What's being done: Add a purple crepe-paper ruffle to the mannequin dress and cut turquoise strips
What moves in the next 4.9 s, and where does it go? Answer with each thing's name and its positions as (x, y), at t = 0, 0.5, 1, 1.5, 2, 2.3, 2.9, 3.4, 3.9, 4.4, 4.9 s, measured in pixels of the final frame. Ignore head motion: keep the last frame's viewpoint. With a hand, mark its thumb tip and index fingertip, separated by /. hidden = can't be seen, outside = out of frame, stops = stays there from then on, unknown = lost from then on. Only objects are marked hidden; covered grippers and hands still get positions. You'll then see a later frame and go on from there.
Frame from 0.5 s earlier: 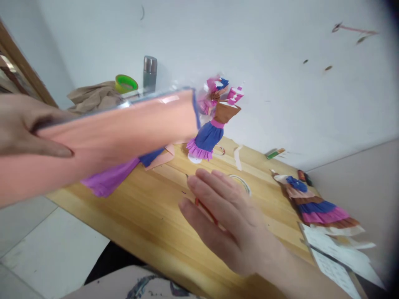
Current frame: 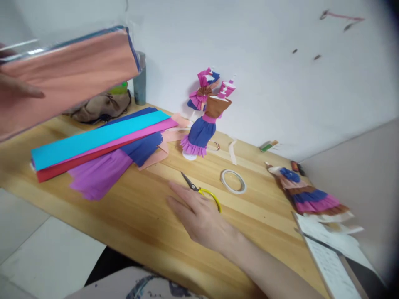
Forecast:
turquoise crepe paper sheet: (100, 138) (100, 138) (100, 138) (128, 125) (118, 95) (127, 104) (131, 176) (122, 193) (135, 196) (147, 198) (150, 200)
right hand: (179, 207)/(167, 199) (185, 205)/(169, 198) (187, 207)/(171, 200) (193, 209)/(179, 202) (193, 206)/(181, 200) (193, 209)/(181, 199) (213, 185)/(214, 190) (200, 194)/(204, 193) (212, 184)/(213, 188) (227, 176)/(225, 185) (224, 182)/(223, 196)

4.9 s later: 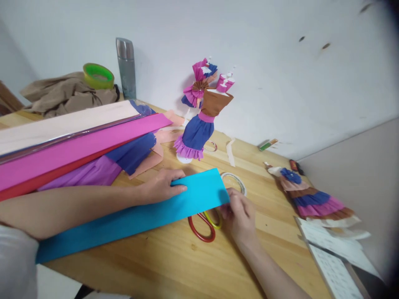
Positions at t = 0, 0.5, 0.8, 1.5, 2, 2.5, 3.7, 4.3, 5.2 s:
turquoise crepe paper sheet: (134, 223) (130, 221) (126, 221) (124, 222) (66, 199) (83, 191) (83, 191) (83, 191) (87, 194)
magenta folded crepe paper sheet: (84, 149) (84, 149) (84, 149) (84, 149) (84, 149) (83, 146) (89, 131) (79, 143) (85, 147)
left hand: (185, 186)/(177, 188) (186, 179)/(176, 186) (186, 178)/(175, 184) (185, 179)/(177, 186) (140, 145)/(135, 151) (147, 130)/(148, 134) (122, 115)/(117, 117) (140, 142)/(138, 138) (148, 155)/(139, 149)
right hand: (225, 192)/(223, 208) (221, 191)/(221, 206) (219, 190)/(219, 204) (222, 192)/(217, 202) (214, 197)/(208, 195) (208, 203)/(201, 203) (201, 209)/(192, 209) stops

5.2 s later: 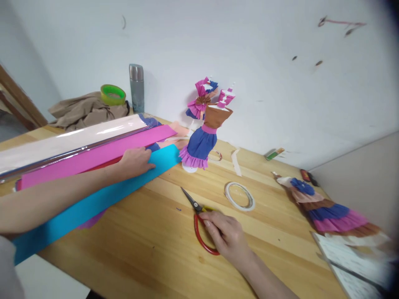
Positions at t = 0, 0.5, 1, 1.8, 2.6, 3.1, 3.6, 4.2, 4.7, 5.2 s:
turquoise crepe paper sheet: (100, 199) (140, 197) (194, 194) (129, 223) (143, 252) (136, 237) (124, 256) (146, 253) (143, 251) (136, 254)
red and yellow scissors: (199, 214) (199, 214) (199, 214) (199, 214) (212, 205) (239, 196) (226, 202) (215, 208) (210, 204) (210, 203)
right hand: (207, 220)/(199, 218) (206, 218)/(200, 214) (203, 219)/(200, 215) (215, 212)/(213, 207) (214, 211)/(209, 198) (237, 199)/(230, 190) unknown

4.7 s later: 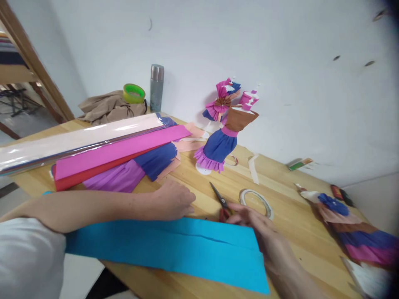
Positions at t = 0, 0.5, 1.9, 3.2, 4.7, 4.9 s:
turquoise crepe paper sheet: (156, 244) (150, 245) (159, 202) (163, 205) (149, 190) (150, 190)
red and yellow scissors: (226, 208) (226, 208) (239, 239) (263, 241) (268, 264) (268, 264)
left hand: (191, 208)/(182, 205) (188, 238)/(179, 231) (217, 191)/(213, 193) (216, 209)/(208, 207) (146, 215)/(170, 218) (139, 214)/(168, 219)
right hand: (244, 212)/(226, 206) (237, 231)/(230, 220) (241, 214)/(238, 217) (263, 246)/(251, 226) (247, 239)/(240, 248) (238, 229)/(232, 231)

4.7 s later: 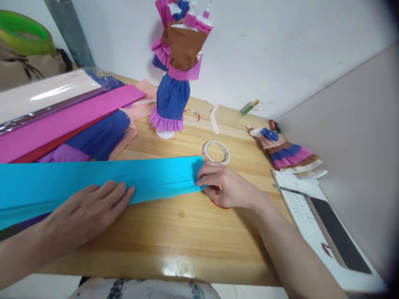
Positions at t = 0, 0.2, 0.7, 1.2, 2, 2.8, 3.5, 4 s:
turquoise crepe paper sheet: (94, 179) (93, 178) (92, 162) (95, 162) (100, 163) (91, 157) (99, 162) (120, 175)
red and yellow scissors: (219, 205) (219, 205) (219, 205) (219, 205) (219, 205) (219, 205) (236, 182) (250, 188)
white tape roll: (216, 152) (216, 152) (216, 152) (215, 150) (231, 149) stops
left hand: (102, 204)/(135, 196) (93, 207)/(130, 198) (106, 184)/(134, 182) unknown
right hand: (207, 186)/(202, 195) (198, 181)/(194, 185) (198, 174)/(194, 176) (218, 159)/(214, 160) (239, 155)/(228, 152) (206, 164)/(210, 170) (238, 190)/(234, 176) (238, 199)/(229, 174)

